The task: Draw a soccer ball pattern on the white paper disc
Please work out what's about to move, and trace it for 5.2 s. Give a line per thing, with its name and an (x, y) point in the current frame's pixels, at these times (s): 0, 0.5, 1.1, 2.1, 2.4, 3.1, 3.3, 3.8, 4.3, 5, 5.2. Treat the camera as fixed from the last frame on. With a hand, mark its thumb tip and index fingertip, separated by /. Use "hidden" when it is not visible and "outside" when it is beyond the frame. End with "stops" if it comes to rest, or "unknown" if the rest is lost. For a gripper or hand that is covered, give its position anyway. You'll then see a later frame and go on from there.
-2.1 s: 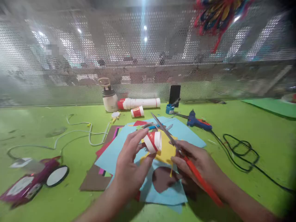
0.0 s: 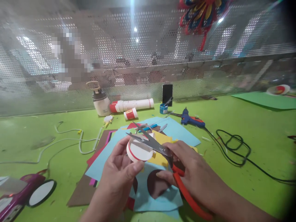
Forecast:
white paper cup base disc with red stripe: (140, 150) (141, 150) (141, 151) (141, 155) (141, 154) (139, 153) (140, 156) (140, 158) (143, 160) (140, 157) (144, 160)
large red-handled scissors: (169, 158) (170, 159) (172, 159) (173, 160) (173, 159) (173, 160) (173, 159) (174, 161) (174, 160) (175, 160) (173, 158)
left hand: (143, 159)/(135, 136) (143, 159)/(138, 136) (144, 162)/(138, 137) (142, 164)/(136, 139) (140, 164)/(137, 139) (137, 160)/(139, 138) (137, 161)/(142, 141) (138, 162)/(144, 143) (137, 164)/(147, 147) (134, 159)/(138, 142) (136, 161)/(140, 145)

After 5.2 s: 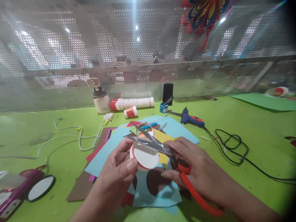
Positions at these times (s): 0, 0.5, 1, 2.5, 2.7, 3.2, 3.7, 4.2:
white paper cup base disc with red stripe: (145, 157) (144, 157) (142, 156) (143, 162) stops
left hand: (137, 157)/(141, 141) (137, 156)/(143, 144) (132, 154)/(142, 143) (134, 156)/(145, 150) (134, 157)/(146, 151) (133, 156)/(144, 152) stops
right hand: (164, 171)/(163, 149) (163, 170)/(164, 150) (165, 170)/(164, 153) (164, 174)/(163, 154) stops

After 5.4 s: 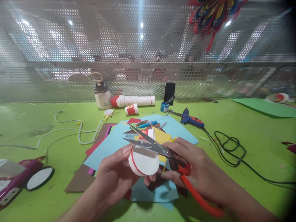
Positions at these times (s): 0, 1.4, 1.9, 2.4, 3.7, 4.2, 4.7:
white paper cup base disc with red stripe: (144, 161) (142, 162) (141, 162) (140, 161) (145, 151) (142, 153) (143, 155)
left hand: (134, 150)/(147, 157) (133, 145)/(149, 154) (133, 147)/(150, 160) (132, 144)/(149, 162) (135, 143)/(141, 137) (132, 144)/(141, 139) (134, 146)/(141, 142)
right hand: (162, 172)/(161, 152) (163, 173)/(162, 155) (163, 172)/(164, 159) (163, 173)/(167, 164) (163, 165)/(163, 151) stops

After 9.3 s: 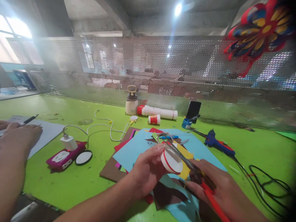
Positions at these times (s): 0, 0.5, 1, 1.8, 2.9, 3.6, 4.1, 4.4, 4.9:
left hand: (166, 148)/(171, 149) (165, 147)/(172, 149) (165, 146)/(174, 149) (164, 146)/(175, 152) stops

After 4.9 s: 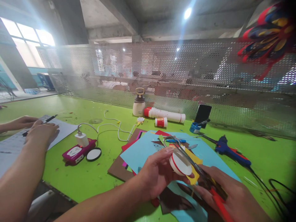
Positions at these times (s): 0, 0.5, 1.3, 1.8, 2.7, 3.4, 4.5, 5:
left hand: (173, 149)/(185, 155) (173, 150)/(185, 157) (173, 149)/(183, 155) (173, 148)/(183, 154) (175, 151)/(180, 150) stops
right hand: (195, 183)/(194, 174) (195, 183)/(194, 174) (195, 184)/(193, 173) (195, 183)/(194, 175) (199, 179)/(196, 169) (197, 180)/(195, 172) unknown

